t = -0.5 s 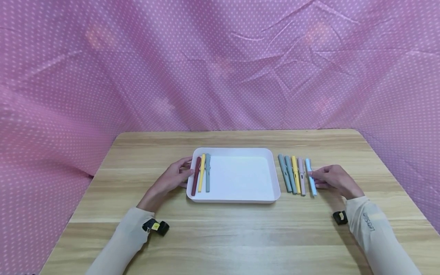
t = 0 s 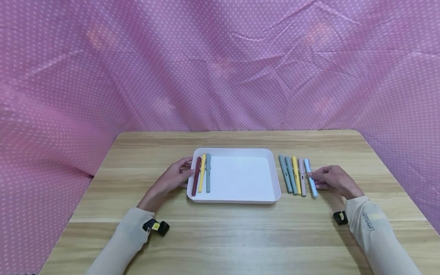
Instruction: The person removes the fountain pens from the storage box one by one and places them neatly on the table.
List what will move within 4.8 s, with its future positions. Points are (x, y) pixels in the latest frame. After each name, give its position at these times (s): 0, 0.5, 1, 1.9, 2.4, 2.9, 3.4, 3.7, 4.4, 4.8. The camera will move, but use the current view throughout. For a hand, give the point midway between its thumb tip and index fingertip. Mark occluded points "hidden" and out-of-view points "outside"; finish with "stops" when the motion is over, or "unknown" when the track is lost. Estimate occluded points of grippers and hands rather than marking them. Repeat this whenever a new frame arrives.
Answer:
right hand: (306, 177) (306, 177) (305, 178) (306, 177) (311, 176) (313, 169) (306, 160) (301, 156) (283, 151) (269, 150)

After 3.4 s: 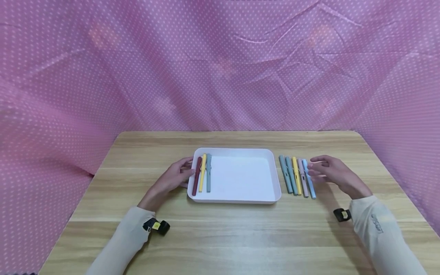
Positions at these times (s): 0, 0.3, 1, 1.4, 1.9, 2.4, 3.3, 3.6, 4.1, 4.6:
right hand: (306, 162) (301, 158) (283, 153) (270, 152) (259, 149) (244, 151) (226, 156) (221, 157) (215, 160) (211, 163)

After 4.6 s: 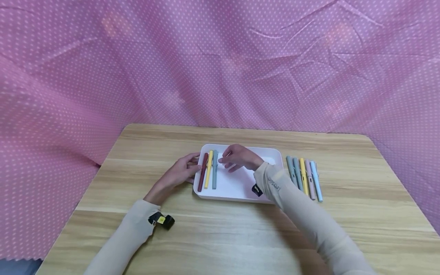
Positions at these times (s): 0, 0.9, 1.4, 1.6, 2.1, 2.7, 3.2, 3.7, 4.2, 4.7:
grey-green fountain pen: (214, 170) (214, 170) (214, 170) (220, 169) (221, 169) (221, 170) (221, 163) (223, 162) (230, 159) (242, 156)
right hand: (218, 160) (214, 165) (213, 166) (215, 167) (216, 168) (216, 167) (216, 162) (219, 159) (225, 157) (238, 153)

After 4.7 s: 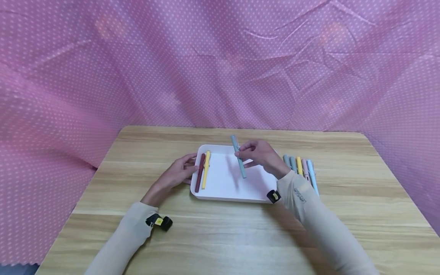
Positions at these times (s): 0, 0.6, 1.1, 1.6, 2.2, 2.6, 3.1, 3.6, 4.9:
grey-green fountain pen: (239, 157) (251, 154) (261, 154) (274, 155) (294, 159) (305, 164) (320, 169) (324, 172) (324, 182)
right hand: (234, 153) (247, 151) (258, 150) (270, 151) (290, 155) (301, 160) (315, 165) (320, 170) (320, 180)

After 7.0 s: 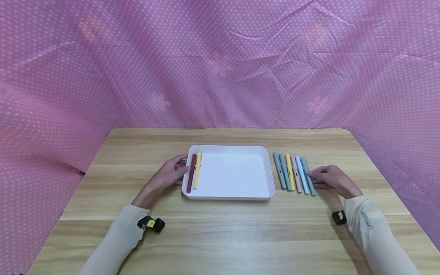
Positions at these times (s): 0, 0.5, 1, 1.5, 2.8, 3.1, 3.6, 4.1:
right hand: (305, 175) (311, 173) (310, 164) (300, 155) (267, 146) (254, 144) (233, 145) (216, 153)

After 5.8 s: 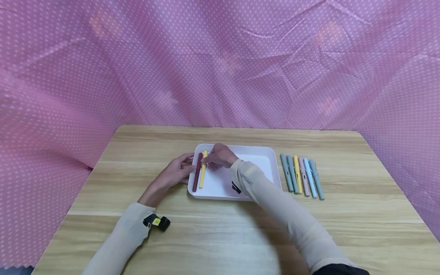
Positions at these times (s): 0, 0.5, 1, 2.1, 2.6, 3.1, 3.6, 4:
yellow fountain pen: (203, 170) (204, 169) (209, 169) (211, 170) (214, 164) (221, 163) (228, 161) (241, 158)
right hand: (202, 163) (203, 163) (207, 164) (206, 166) (209, 159) (216, 158) (224, 157) (237, 151)

